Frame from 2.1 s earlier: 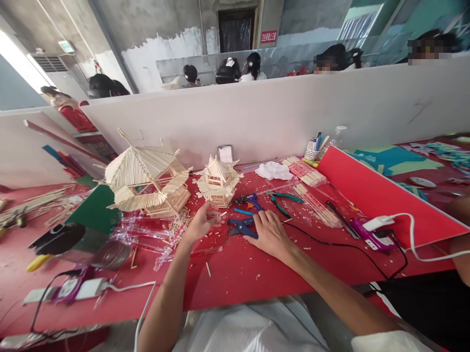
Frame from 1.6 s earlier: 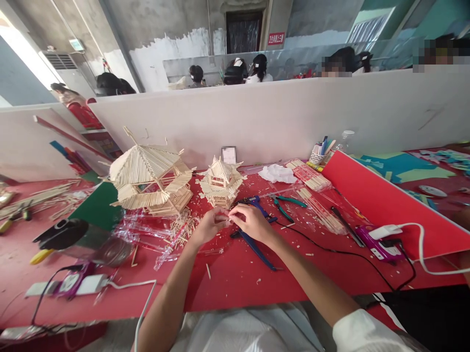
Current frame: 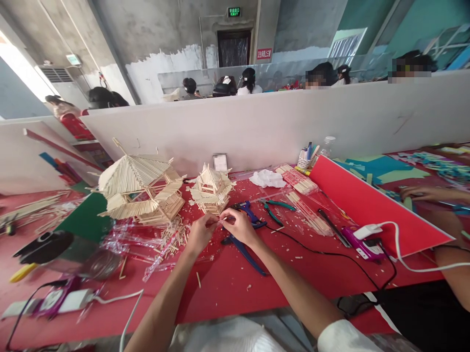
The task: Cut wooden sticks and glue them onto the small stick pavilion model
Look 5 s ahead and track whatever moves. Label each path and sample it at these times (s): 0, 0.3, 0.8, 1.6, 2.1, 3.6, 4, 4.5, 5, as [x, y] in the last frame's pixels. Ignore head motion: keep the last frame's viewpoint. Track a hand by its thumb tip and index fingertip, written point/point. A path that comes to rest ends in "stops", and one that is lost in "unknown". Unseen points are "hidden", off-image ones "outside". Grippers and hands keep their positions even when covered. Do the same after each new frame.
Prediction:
dark blue-handled cutting pliers: [242, 249] [242, 249] [242, 249] [241, 244] [241, 233] [236, 228] [237, 229] [234, 230] [232, 231]
left hand: [221, 222]/[219, 223] [219, 224]/[218, 222] [220, 226]/[217, 226] [220, 226]/[219, 220] [218, 225]/[213, 218] [219, 232]/[213, 218] [221, 234]/[222, 226] [219, 236]/[222, 227] [218, 236]/[223, 227]
right hand: [221, 220]/[220, 220] [221, 221]/[219, 221] [221, 223]/[220, 222] [237, 247]/[239, 230] [243, 239]/[244, 227] [235, 230]/[234, 231] [235, 232]/[235, 233] [233, 233]/[234, 234] [232, 233]/[239, 238]

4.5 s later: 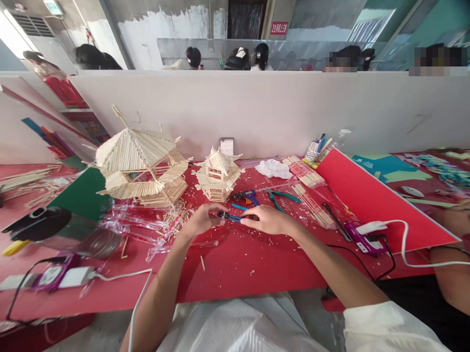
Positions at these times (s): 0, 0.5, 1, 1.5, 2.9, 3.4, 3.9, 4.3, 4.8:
dark blue-handled cutting pliers: [241, 218] [237, 218] [233, 217] [229, 215] [232, 211] stops
left hand: [226, 223]/[228, 214] [224, 222]/[229, 214] [220, 219]/[226, 212] [219, 218]/[224, 210] [221, 217]/[226, 206] stops
right hand: [241, 221]/[240, 222] [239, 220]/[245, 225] [234, 217]/[243, 220] [233, 214]/[242, 218] stops

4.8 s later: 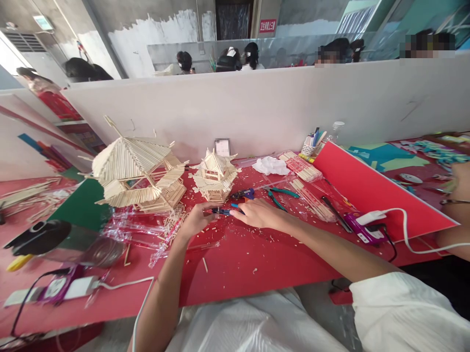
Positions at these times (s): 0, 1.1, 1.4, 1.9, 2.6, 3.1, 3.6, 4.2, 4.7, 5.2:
dark blue-handled cutting pliers: [230, 212] [228, 215] [228, 215] [226, 216] [224, 214] [231, 207] [241, 223] [243, 233] stops
left hand: [221, 216]/[223, 208] [222, 220]/[222, 211] [221, 220]/[221, 211] [217, 219]/[220, 211] [212, 217]/[217, 210] [209, 214]/[212, 207] [207, 217]/[214, 213] [196, 218]/[204, 209] [194, 212]/[198, 207] [193, 211]/[195, 208]
right hand: [232, 211]/[245, 216] [230, 213]/[245, 218] [230, 213]/[245, 218] [229, 215]/[242, 218] [227, 213]/[240, 215] [231, 211]/[243, 210] [239, 226]/[249, 218] [218, 216]/[215, 213] [217, 218]/[213, 220] [199, 231]/[202, 231]

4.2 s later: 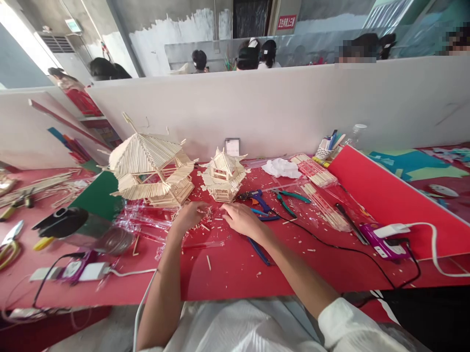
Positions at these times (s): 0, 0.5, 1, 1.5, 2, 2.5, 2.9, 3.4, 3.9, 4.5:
short wooden stick piece: hidden hidden hidden hidden [212, 208] [225, 207] [226, 207] [227, 208] [233, 206] [231, 202]
left hand: [202, 215]/[211, 207] [201, 209]/[205, 204] [200, 208]/[202, 205] [201, 208]/[204, 204] [214, 210]/[213, 207] [228, 212]/[223, 206] [229, 209]/[222, 204] [228, 209]/[222, 205] [224, 217]/[224, 214] [230, 206]/[233, 205]
right hand: [224, 215]/[221, 212] [223, 217]/[219, 219] [205, 228]/[207, 228] [216, 217]/[217, 217] [220, 213]/[218, 214] [225, 211]/[228, 209] [225, 211]/[229, 210] [225, 214]/[230, 208] [231, 210]/[233, 206] [231, 205]/[234, 202]

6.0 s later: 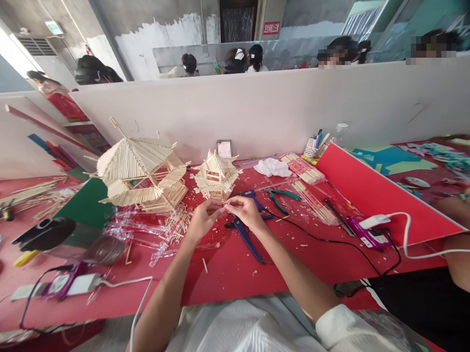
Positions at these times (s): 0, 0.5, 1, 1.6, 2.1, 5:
dark blue-handled cutting pliers: [244, 232] [244, 232] [244, 232] [244, 232] [243, 231] [240, 214]
short wooden stick piece: [224, 206] [223, 207] [222, 210] [222, 212] [220, 211] [217, 215]
left hand: [225, 209]/[223, 207] [226, 209]/[225, 210] [226, 214]/[226, 215] [228, 217]/[225, 219] [225, 214]/[221, 215] [218, 220]/[213, 226]
right hand: [224, 207]/[226, 205] [224, 208]/[224, 208] [224, 210]/[222, 212] [224, 210]/[221, 211] [235, 225]/[236, 210] [238, 217]/[240, 223]

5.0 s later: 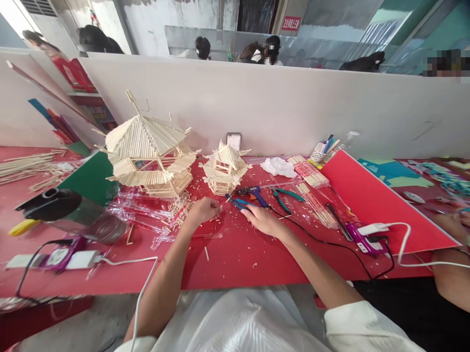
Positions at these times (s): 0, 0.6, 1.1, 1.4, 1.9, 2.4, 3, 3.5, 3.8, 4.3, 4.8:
dark blue-handled cutting pliers: [246, 207] [246, 211] [245, 209] [244, 208] [244, 208] [235, 206] [251, 221] [256, 228] stops
left hand: [221, 211]/[216, 216] [231, 212]/[238, 206] [229, 209]/[237, 204] [227, 209]/[234, 205] [228, 207]/[230, 205] [207, 204]/[215, 205] [215, 209]/[219, 211] [216, 213]/[219, 215] [218, 217]/[222, 218] [218, 217]/[215, 217] [220, 210]/[222, 210]
right hand: [243, 210]/[243, 216] [246, 213]/[249, 215] [244, 211]/[250, 210] [242, 211]/[252, 212] [241, 210]/[251, 211] [229, 208]/[243, 205] [248, 224]/[256, 214] [224, 214]/[223, 210] [225, 212]/[223, 213] stops

